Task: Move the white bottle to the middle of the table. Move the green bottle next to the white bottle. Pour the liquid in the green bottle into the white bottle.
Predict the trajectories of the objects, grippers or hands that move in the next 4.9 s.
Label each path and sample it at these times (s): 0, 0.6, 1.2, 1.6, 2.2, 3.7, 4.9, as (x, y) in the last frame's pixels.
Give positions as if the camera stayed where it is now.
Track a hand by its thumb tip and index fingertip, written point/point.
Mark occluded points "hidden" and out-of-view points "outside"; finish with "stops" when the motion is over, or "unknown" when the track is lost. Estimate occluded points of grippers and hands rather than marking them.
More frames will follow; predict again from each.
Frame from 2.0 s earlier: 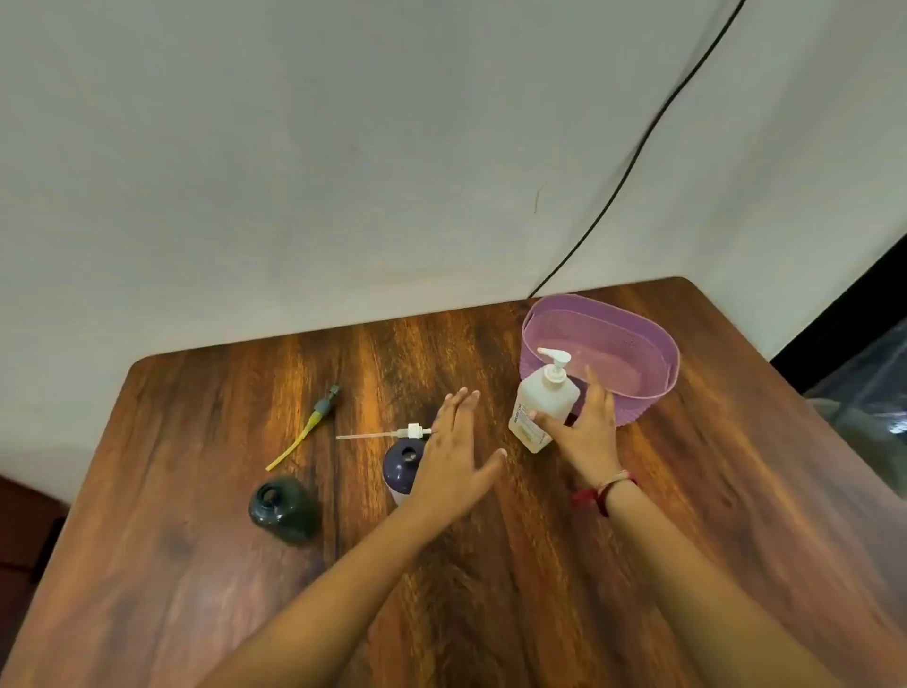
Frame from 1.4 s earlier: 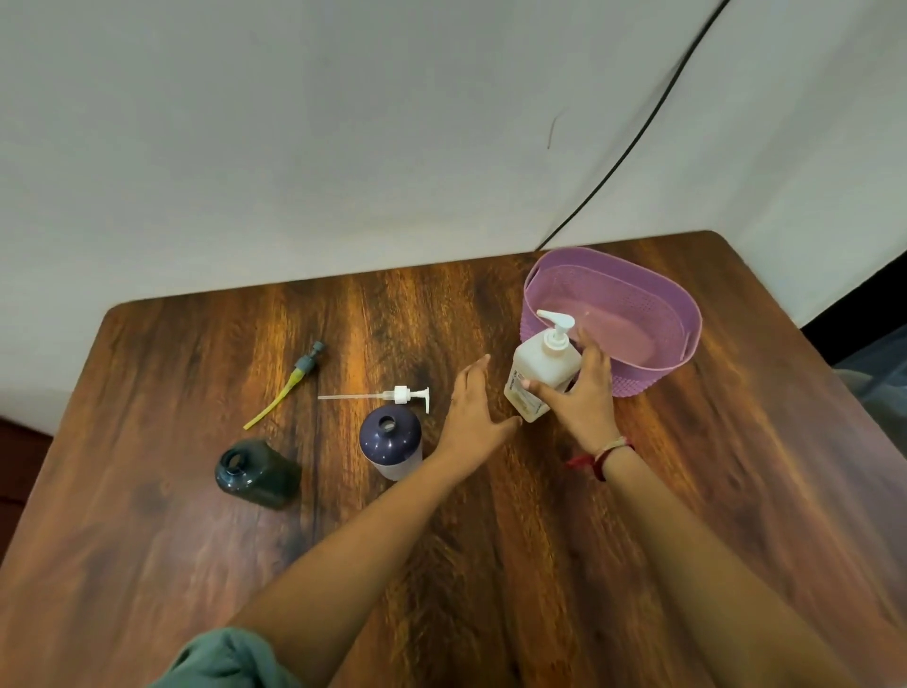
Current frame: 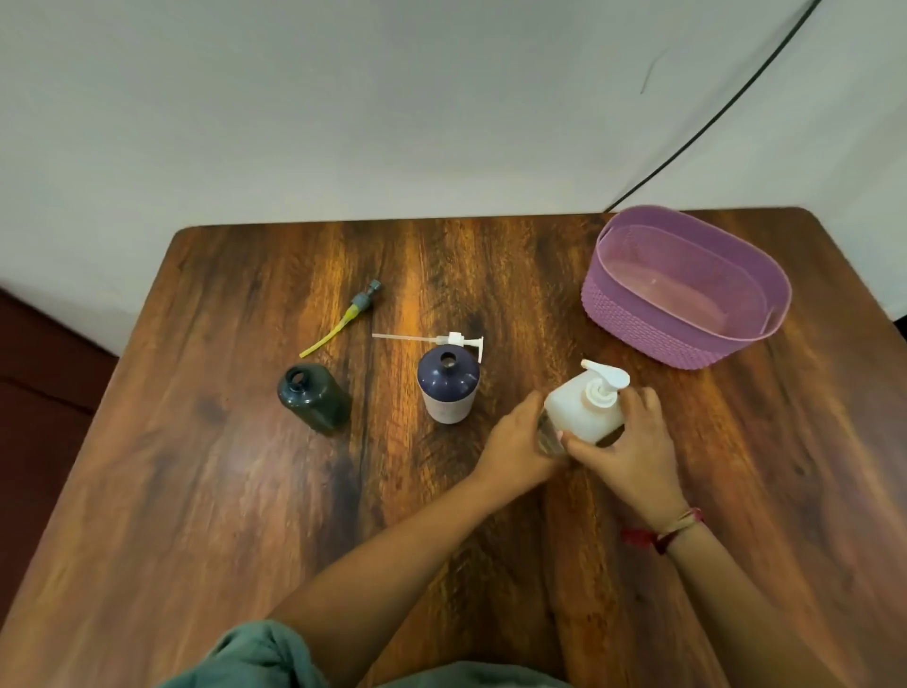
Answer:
white pump bottle: (582, 410) (580, 420) (575, 493) (570, 536) (565, 527) (581, 605) (578, 595)
dark green translucent bottle: (315, 399) (315, 399) (315, 399) (315, 399) (315, 399) (461, 559) (509, 558)
left hand: (584, 445)/(559, 404) (584, 454)/(558, 387) (592, 538)/(554, 452) (412, 478)/(367, 432) (340, 405)/(234, 384) (495, 586)/(447, 537) (543, 620)/(525, 509)
right hand: (559, 434)/(602, 384) (556, 426)/(594, 375) (554, 495)/(589, 436) (549, 530)/(615, 437) (574, 502)/(607, 433) (587, 573)/(611, 492) (585, 497)/(553, 508)

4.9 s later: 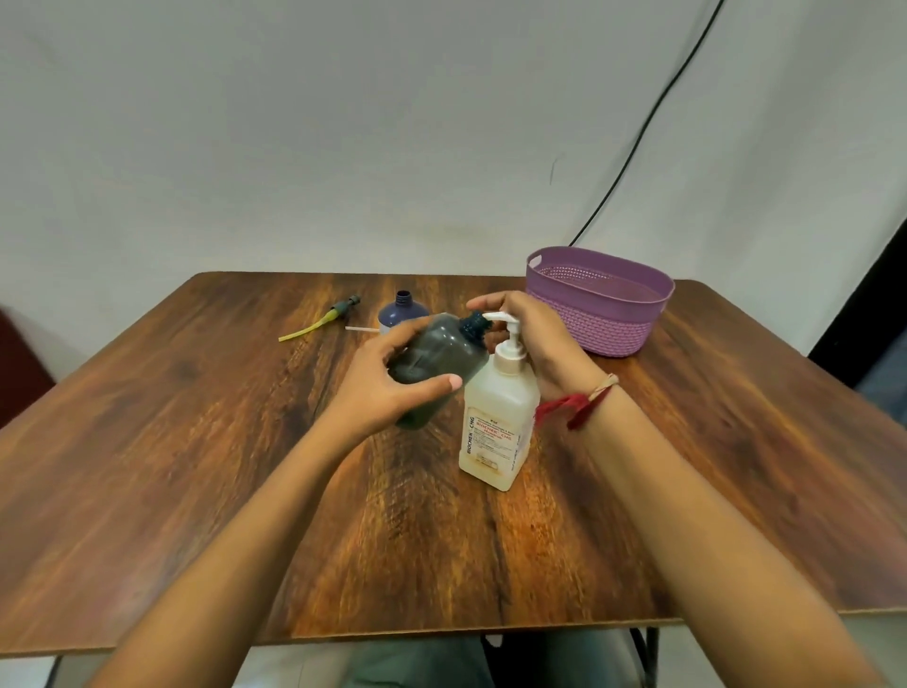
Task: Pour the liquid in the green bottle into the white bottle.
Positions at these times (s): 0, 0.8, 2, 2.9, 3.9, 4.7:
dark green translucent bottle: (435, 366) (444, 345) (427, 337) (427, 342) (427, 339) (423, 328)
left hand: (458, 378)/(448, 315) (469, 377)/(439, 303) (433, 373)/(399, 297) (431, 387)/(402, 313) (434, 388)/(397, 309) (424, 372)/(391, 291)
right hand: (497, 310)/(469, 308) (476, 280)/(454, 293) (489, 303)/(460, 303) (483, 307)/(453, 310) (475, 308)/(450, 313) (480, 303)/(453, 307)

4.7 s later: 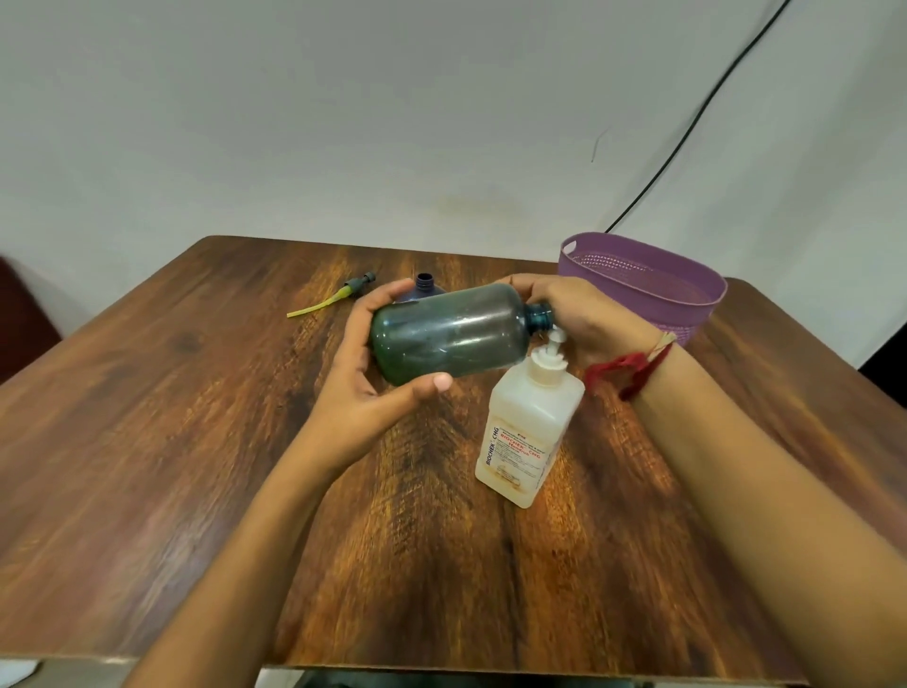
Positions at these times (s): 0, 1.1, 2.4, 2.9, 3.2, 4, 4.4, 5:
white pump bottle: (527, 428) (534, 428) (523, 427) (518, 419) (518, 415) stops
left hand: (448, 382)/(415, 281) (449, 365)/(413, 276) (449, 373)/(412, 308) (434, 330)/(415, 314) (432, 316)/(417, 309) (386, 301)/(428, 305) (385, 301)/(427, 307) (385, 305)/(426, 315)
right hand: (514, 298)/(483, 302) (556, 236)/(512, 280) (558, 305)/(532, 329) (548, 292)/(523, 316) (545, 297)/(518, 303) (540, 285)/(512, 293) (539, 283)/(509, 291) (536, 298)/(515, 274)

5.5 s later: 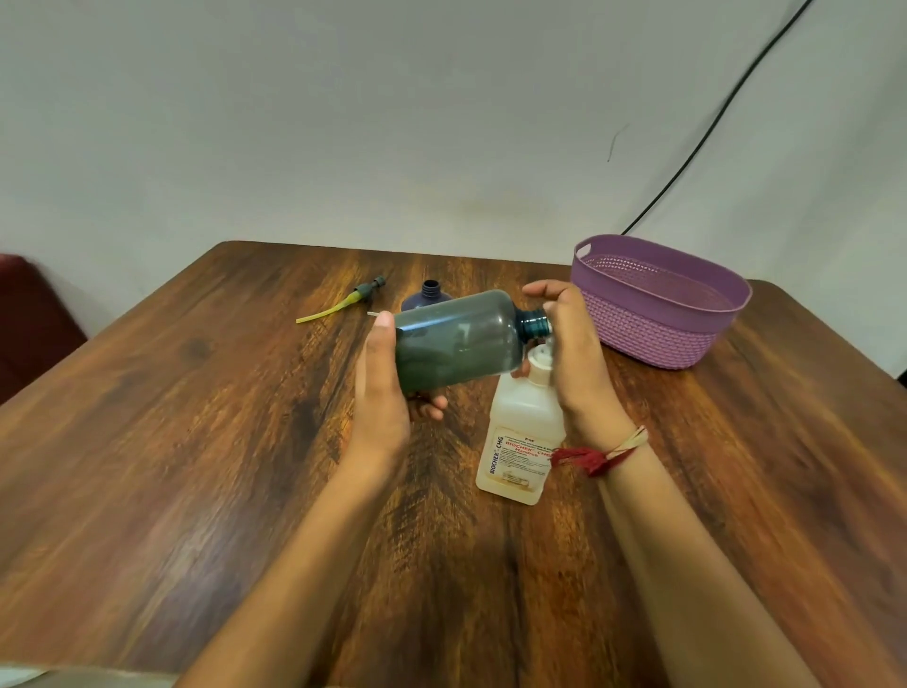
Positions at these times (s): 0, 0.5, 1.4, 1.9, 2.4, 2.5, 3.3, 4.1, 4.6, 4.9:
left hand: (385, 312)/(428, 321) (384, 318)/(425, 323) (398, 348)/(414, 302) (389, 327)/(412, 303) (391, 334)/(414, 305) (387, 305)/(413, 299) (397, 310)/(417, 304) (374, 323)/(418, 317) (373, 316)/(418, 313) (373, 315)/(418, 314)
right hand: (541, 293)/(518, 291) (542, 281)/(512, 287) (541, 273)/(499, 287) (534, 288)/(504, 280) (520, 296)/(496, 304) (515, 294)/(491, 304) (523, 283)/(495, 280) (501, 277)/(485, 277) (496, 292)/(485, 288) (485, 282)/(481, 287)

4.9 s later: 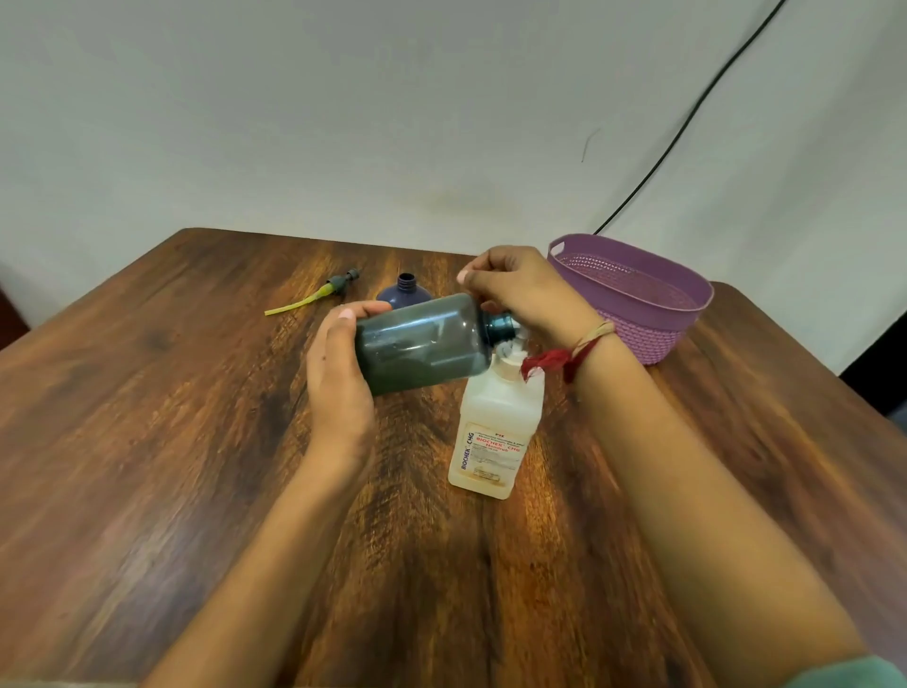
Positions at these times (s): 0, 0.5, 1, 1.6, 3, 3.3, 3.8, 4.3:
right hand: (462, 276)/(458, 281) (458, 295)/(459, 292) (464, 276)/(467, 272) (467, 299)/(468, 281) (479, 293)/(468, 287) stops

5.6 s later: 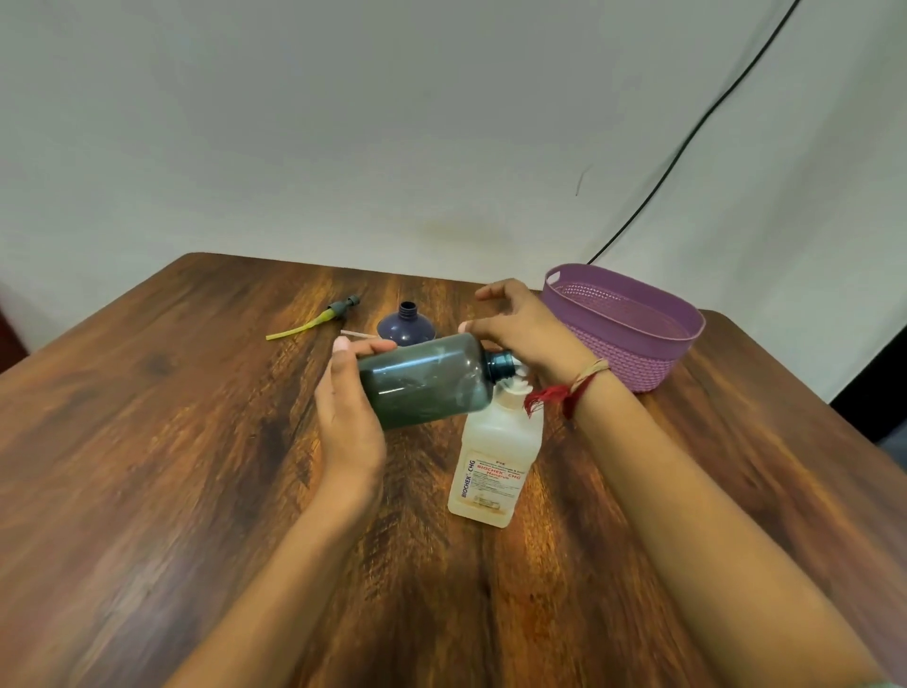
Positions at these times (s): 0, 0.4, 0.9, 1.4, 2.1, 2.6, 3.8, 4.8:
left hand: (343, 329)/(400, 344) (341, 328)/(402, 346) (340, 321)/(404, 348) (341, 310)/(398, 334) (351, 338)/(395, 336) (368, 379)/(393, 341) (368, 344)/(397, 346) (369, 354)/(370, 338)
right hand: (457, 327)/(471, 297) (458, 326)/(460, 318) (455, 295)/(463, 306) (462, 289)/(465, 309) (463, 296)/(462, 316) (471, 316)/(460, 325) (474, 312)/(472, 301) (479, 325)/(469, 323)

